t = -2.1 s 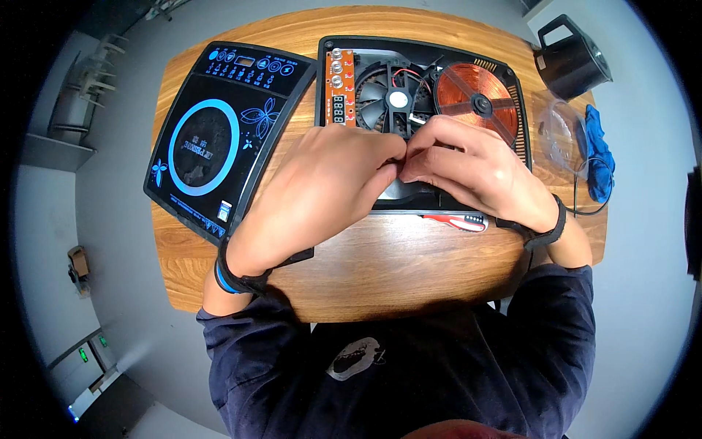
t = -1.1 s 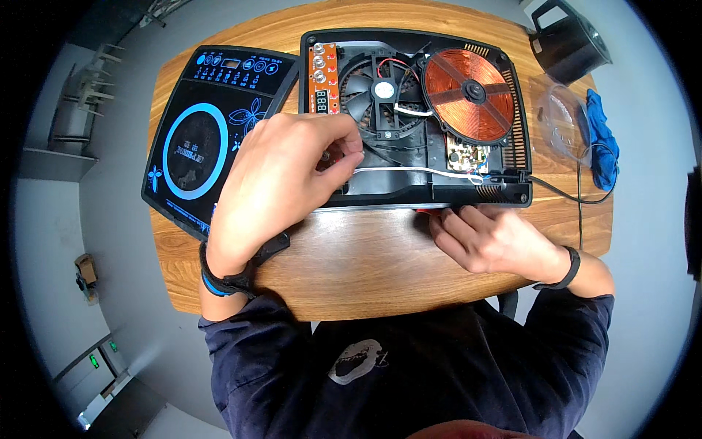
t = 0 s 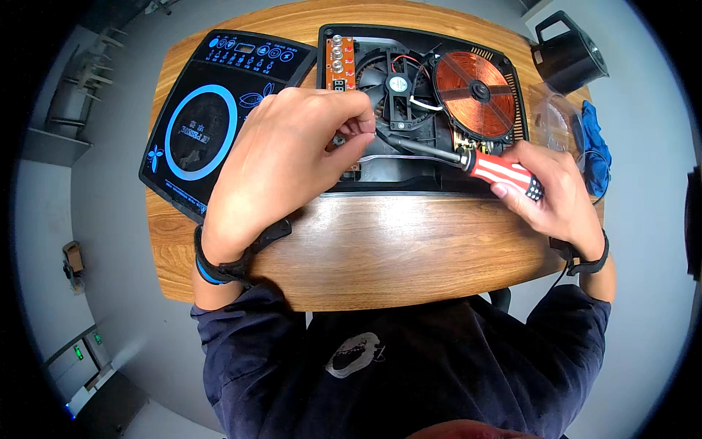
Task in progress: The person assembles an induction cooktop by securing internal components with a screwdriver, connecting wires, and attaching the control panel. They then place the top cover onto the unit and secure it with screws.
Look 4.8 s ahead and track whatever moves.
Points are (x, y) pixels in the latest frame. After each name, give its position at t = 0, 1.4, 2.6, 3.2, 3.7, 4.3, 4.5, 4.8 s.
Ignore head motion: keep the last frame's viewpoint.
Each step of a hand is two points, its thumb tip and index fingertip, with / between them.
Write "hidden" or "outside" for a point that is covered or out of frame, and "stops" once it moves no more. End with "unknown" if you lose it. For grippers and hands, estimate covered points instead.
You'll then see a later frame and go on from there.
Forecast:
screwdriver with stars-and-stripes handle: (480, 165) (471, 155) (487, 88) (448, 29) (382, 3) (369, 2) (370, 1) outside
small metal screw: (375, 133) (378, 134) (395, 65) (358, 24) (328, 34) (329, 36) (331, 37) (318, 34)
left hand: (364, 136)/(359, 128) (363, 136)/(360, 126) (345, 128)/(355, 75) (353, 130)/(356, 78) (354, 123)/(356, 78) (356, 127)/(359, 79) stops
right hand: (491, 192)/(505, 171) (484, 180)/(496, 157) (496, 112)/(502, 87) (465, 47)/(469, 26) (407, 7)/outside (395, 2)/outside (396, 3)/outside outside

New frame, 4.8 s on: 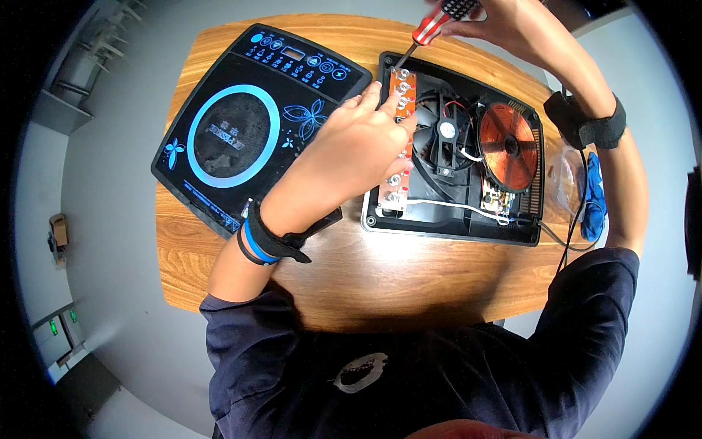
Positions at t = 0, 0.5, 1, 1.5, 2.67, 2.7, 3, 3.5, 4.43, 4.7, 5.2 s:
screwdriver with stars-and-stripes handle: (430, 27) (427, 25) (420, 27) (426, 27) (429, 30) (429, 33) (428, 39) (534, 62) (537, 164) (540, 165) hidden
left hand: (399, 162)/(411, 118) (390, 194)/(404, 129) (393, 201)/(399, 134) (393, 202)/(400, 134) (394, 201)/(400, 133) (394, 201)/(400, 133) (392, 201)/(399, 132) (386, 200)/(404, 158) (371, 206)/(381, 181) (337, 191)/(350, 116) (265, 203)/(246, 136)
right hand: (444, 31)/outside (441, 23)/outside (418, 13)/outside (424, 19)/outside (430, 37)/(436, 6) (435, 41)/(438, 9) (433, 28)/(449, 6) (553, 78)/(545, 66) (536, 174)/(541, 155) (540, 172)/(545, 155) (528, 166)/(529, 136)

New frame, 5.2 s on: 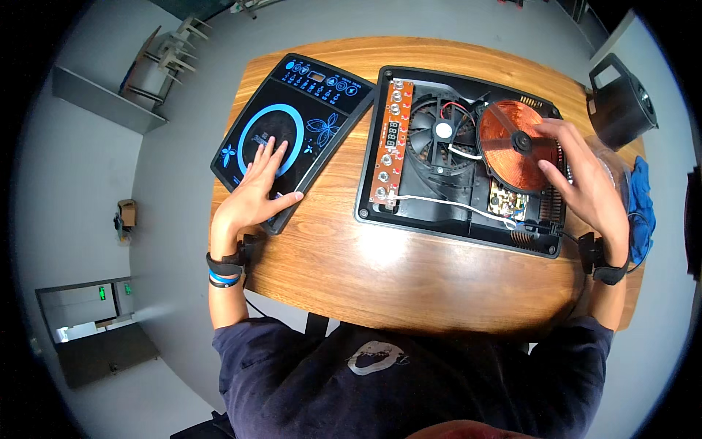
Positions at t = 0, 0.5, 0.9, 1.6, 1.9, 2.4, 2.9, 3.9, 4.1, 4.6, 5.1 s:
black cooktop top cover with blue markings: (290, 130) (283, 135) (289, 134) (315, 109) (396, 118) (481, 133) (458, 134) (468, 68) (470, 86) (478, 148) (473, 155)
left hand: (298, 199)/(285, 143) (277, 219)/(251, 169) (275, 237)/(252, 172) (244, 186)/(225, 153) (266, 153)/(256, 114) (327, 91)/(322, 49) (382, 59)/(383, 73) (347, 44)/(367, 59) (334, 54)/(358, 60) (348, 124)/(351, 133) (362, 192)/(353, 199)
right hand: (543, 165)/(539, 130) (331, 107)/(329, 80) (311, 89)/(329, 73) (353, 32)/(357, 48) (511, 56)/(498, 59) (592, 107)/(573, 94) (558, 85)/(541, 72) (567, 120)/(550, 129) (573, 119)/(559, 131) (588, 123)/(575, 114) (563, 111)/(560, 98)

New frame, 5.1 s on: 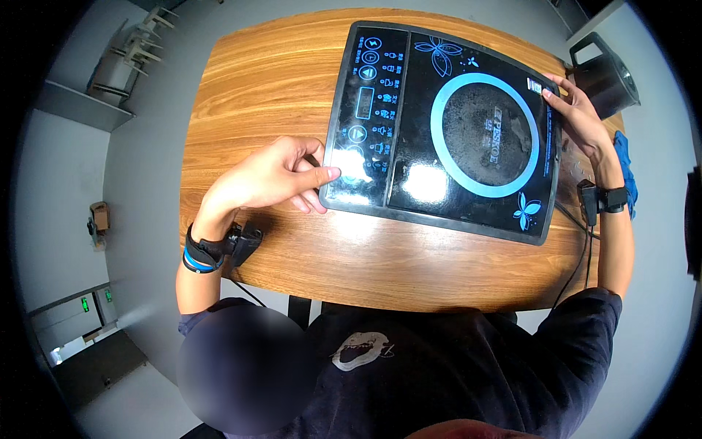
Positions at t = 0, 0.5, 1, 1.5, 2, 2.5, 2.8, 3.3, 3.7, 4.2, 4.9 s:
black cooktop top cover with blue markings: (452, 130) (455, 130) (454, 132) (454, 131) (456, 132) (453, 133) (450, 136) (444, 143) (450, 136) (453, 138) (454, 131)
left hand: (339, 170)/(329, 178) (349, 171)/(328, 168) (350, 175)/(324, 174) (354, 133)/(330, 143) (356, 124)/(333, 133) (357, 102)/(346, 75) (363, 64)/(359, 37) (359, 65)/(358, 37) (352, 106)/(362, 60) (338, 216)/(388, 137) (331, 202)/(383, 125)
right hand: (542, 88)/(539, 76) (535, 83)/(531, 71) (535, 83)/(532, 69) (536, 79)/(530, 63) (536, 85)/(531, 69) (542, 99)/(544, 83) (536, 100)/(537, 82) (536, 104)/(538, 82) (537, 142)/(545, 90) (535, 211)/(535, 141) (531, 223)/(531, 162)

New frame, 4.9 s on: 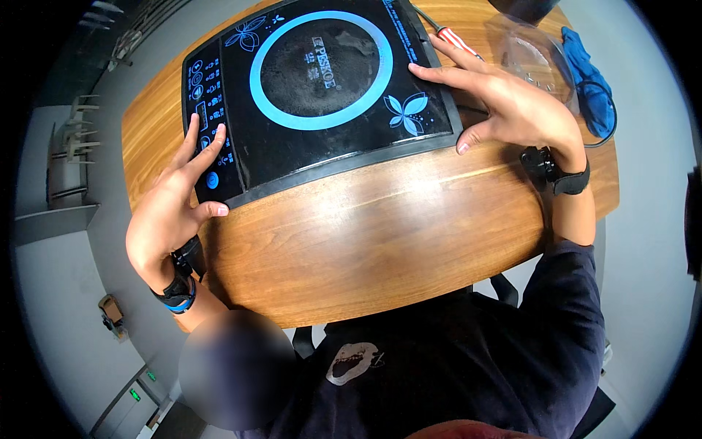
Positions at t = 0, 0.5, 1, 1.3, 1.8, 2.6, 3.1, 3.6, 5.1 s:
black cooktop top cover with blue markings: (302, 86) (302, 83) (306, 80) (295, 65) (319, 169) (350, 238) (346, 241) hidden hidden
black cooktop base with fan and copper coil: hidden hidden hidden hidden (306, 114) (326, 152) (321, 154) (324, 150) (343, 137)
left hand: (217, 221)/(224, 125) (213, 178)/(195, 104) (218, 123)/(217, 108) (204, 127)/(189, 100) (202, 163)/(181, 140) (226, 189)/(230, 174) (220, 191)/(226, 165) (280, 208)/(295, 121) (266, 203)/(285, 125)
right hand: (462, 142)/(415, 69) (443, 106)/(422, 33) (404, 52)/(397, 46) (421, 57)/(415, 34) (449, 80)/(437, 37) (449, 104)/(396, 91) (449, 123)/(399, 91) (416, 155)/(376, 98) (528, 69)/(524, 63)

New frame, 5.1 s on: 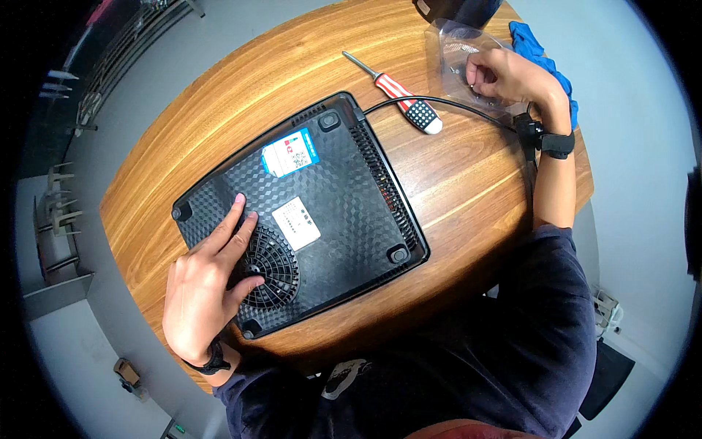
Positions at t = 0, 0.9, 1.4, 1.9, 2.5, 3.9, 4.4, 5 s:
screwdriver with stars-and-stripes handle: (394, 90) (394, 90) (394, 90) (394, 90) (394, 90) (394, 90) (374, 53) (394, 75)
small metal screw: hidden hidden hidden hidden hidden (361, 142) (342, 123) (295, 117)
left hand: (254, 288)/(251, 218) (253, 284)/(252, 215) (253, 281)/(255, 214) (253, 278)/(255, 213) (248, 252)/(253, 173) (353, 146)/(349, 135) (328, 138)/(326, 129) (288, 131)/(278, 129)
right hand: (481, 85)/(477, 79) (484, 84)/(481, 78) (478, 69)/(480, 71) (474, 75)/(480, 72) (468, 77)/(467, 66) (385, 148)/(375, 133) (387, 111)/(371, 79) (414, 86)/(399, 61)

